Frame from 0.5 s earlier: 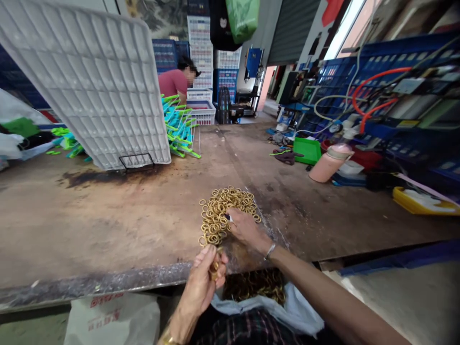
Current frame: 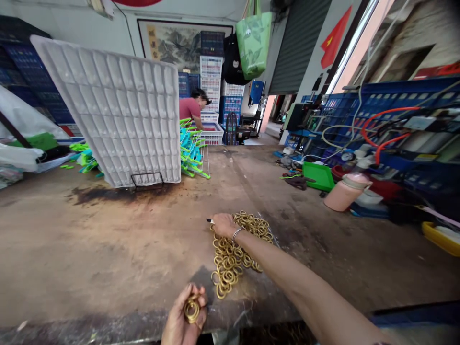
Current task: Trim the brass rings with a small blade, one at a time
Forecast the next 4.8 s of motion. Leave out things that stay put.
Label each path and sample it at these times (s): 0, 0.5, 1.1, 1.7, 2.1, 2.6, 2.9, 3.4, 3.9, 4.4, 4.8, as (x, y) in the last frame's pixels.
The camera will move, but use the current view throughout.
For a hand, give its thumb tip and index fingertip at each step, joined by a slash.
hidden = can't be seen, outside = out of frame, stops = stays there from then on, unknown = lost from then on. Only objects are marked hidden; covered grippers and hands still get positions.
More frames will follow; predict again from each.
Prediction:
small trimming blade: (211, 221) (214, 236) (219, 263) (276, 315) (290, 317) (290, 316) (295, 320) (276, 330) (284, 269) (274, 254) (274, 254)
handful of brass rings: (191, 309) (194, 310) hidden hidden hidden hidden hidden hidden outside outside outside
brass ring: hidden hidden (214, 267) (263, 323) (277, 331) (278, 330) (280, 330) (280, 332) hidden hidden hidden
brass ring: hidden hidden hidden hidden hidden hidden hidden (283, 256) (283, 256) (280, 271) (277, 284)
left hand: (195, 286)/(195, 292) (197, 279)/(199, 293) (220, 278)/(216, 276) (272, 334)/(268, 343) (283, 340)/outside (282, 338)/outside (283, 335)/outside (280, 332)/outside (282, 332)/outside (268, 324)/(268, 342) (271, 323)/(264, 338)

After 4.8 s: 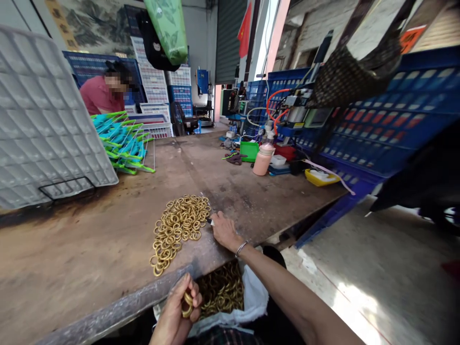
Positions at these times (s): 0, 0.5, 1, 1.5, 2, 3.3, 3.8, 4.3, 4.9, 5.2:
small trimming blade: (211, 221) (210, 255) (204, 253) (204, 256) (206, 260) (198, 232) (203, 243) (200, 252) (198, 253) (201, 257)
handful of brass rings: (187, 305) hidden hidden hidden hidden (181, 298) hidden hidden (182, 298) (181, 298)
brass ring: (203, 243) (197, 260) (191, 262) (193, 267) (193, 265) hidden hidden hidden hidden hidden
brass ring: hidden hidden hidden hidden hidden hidden (193, 256) (190, 268) stops
left hand: (192, 273)/(191, 287) (194, 261)/(195, 261) (189, 263)/(191, 271) (192, 268)/(195, 275) (190, 270)/(194, 279) (186, 274)/(187, 269) (185, 265)/(186, 264) (190, 268)/(194, 274) (187, 270)/(191, 277) (184, 269)/(186, 280)
right hand: (215, 223)/(213, 220) (203, 258)/(202, 264) (196, 259)/(198, 265) (194, 261)/(197, 268) (200, 260)/(196, 265) (199, 235)/(199, 230) (197, 251)/(196, 251) (191, 259)/(196, 269) stops

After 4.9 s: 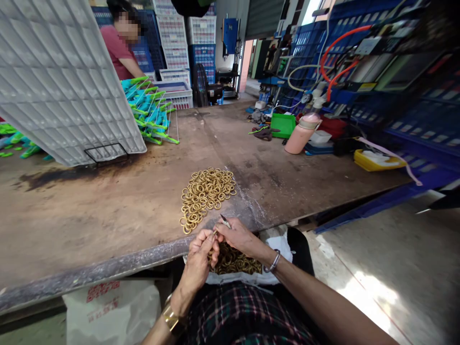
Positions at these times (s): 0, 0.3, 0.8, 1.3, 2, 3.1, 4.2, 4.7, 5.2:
small trimming blade: (225, 221) (227, 225) (221, 236) (221, 205) (223, 210) (223, 222) (226, 232) (220, 237) (234, 203)
handful of brass rings: (211, 256) (210, 255) (208, 254) (206, 253) (204, 251) (199, 244) hidden hidden (222, 271)
brass ring: hidden hidden hidden hidden (219, 216) (211, 231) (219, 231) (218, 232) hidden
left hand: (215, 234)/(218, 241) (212, 233)/(214, 242) (213, 235)/(214, 243) (208, 231)/(208, 242) (211, 235)/(208, 233) (212, 232)/(214, 242) (217, 230)/(219, 240) (217, 231)/(219, 243) (229, 249)/(230, 258)
right hand: (216, 225)/(219, 236) (219, 226)/(220, 236) (222, 238)/(218, 238) (222, 207)/(222, 203) (219, 210)/(216, 212) (213, 224)/(216, 236) (224, 232)/(220, 235) (224, 234)/(221, 236) (240, 207)/(235, 203)

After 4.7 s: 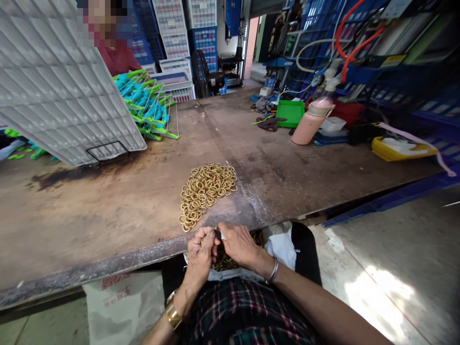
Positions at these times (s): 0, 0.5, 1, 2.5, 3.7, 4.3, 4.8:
small trimming blade: (220, 235) (235, 200) (233, 190) (228, 223) (222, 235) (190, 223) (199, 213)
brass ring: hidden hidden hidden (220, 235) (216, 234) (205, 250) (194, 264)
left hand: (214, 231)/(217, 242) (227, 249)/(229, 257) (225, 245)/(222, 246) (217, 233)/(219, 241) (214, 234)/(217, 245) (209, 254)/(212, 259) (196, 249)/(198, 260)
right hand: (223, 232)/(220, 234) (241, 204)/(235, 200) (239, 191)/(236, 189) (221, 227)/(228, 242) (225, 235)/(221, 235) (190, 227)/(187, 219) (203, 215)/(199, 210)

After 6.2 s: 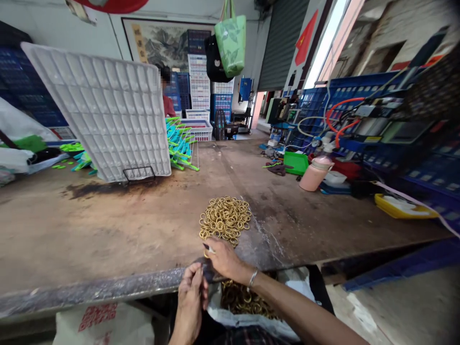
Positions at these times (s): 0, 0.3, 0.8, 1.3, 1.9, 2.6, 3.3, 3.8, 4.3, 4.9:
small trimming blade: (209, 248) (227, 260) (238, 260) (241, 259) (231, 272) (239, 254) (241, 244) (241, 255) (238, 259) (234, 267)
brass ring: (207, 254) (218, 266) (229, 265) (230, 265) (229, 265) (235, 271) (222, 281) hidden hidden hidden
brass ring: hidden hidden hidden hidden hidden hidden (230, 245) (226, 257) (227, 264) (228, 263)
left hand: (203, 267)/(203, 268) (220, 264)/(218, 274) (232, 267)/(232, 275) (229, 266)/(231, 276) (226, 265)/(228, 278) (231, 271)/(233, 285) (225, 263)/(224, 269) (226, 258)/(227, 268) (230, 263)/(229, 272) (229, 262)/(229, 276)
right hand: (208, 251)/(203, 250) (220, 260)/(218, 263) (230, 259)/(233, 271) (234, 257)/(232, 267) (234, 273)/(228, 272) (242, 255)/(236, 251) (239, 245)/(236, 244) (231, 254)/(232, 264) (231, 257)/(230, 264) (236, 268)/(231, 269)

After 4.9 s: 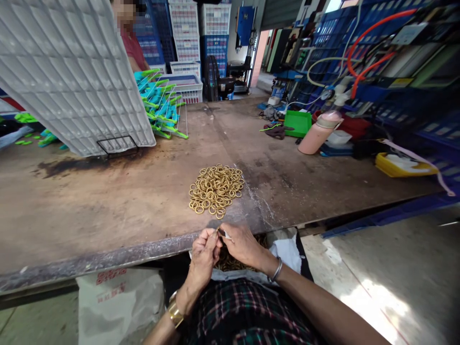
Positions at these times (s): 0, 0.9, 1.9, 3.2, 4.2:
small trimming blade: (224, 234) (228, 221) (229, 217) (226, 212) (221, 225)
left hand: (217, 231)/(218, 243) (217, 236)/(219, 247) (216, 237)/(217, 250) (218, 221)/(219, 229) (215, 222)/(216, 233)
right hand: (226, 234)/(221, 235) (232, 225)/(225, 219) (233, 222)/(227, 215) (218, 216)/(223, 225) (226, 228)/(221, 225)

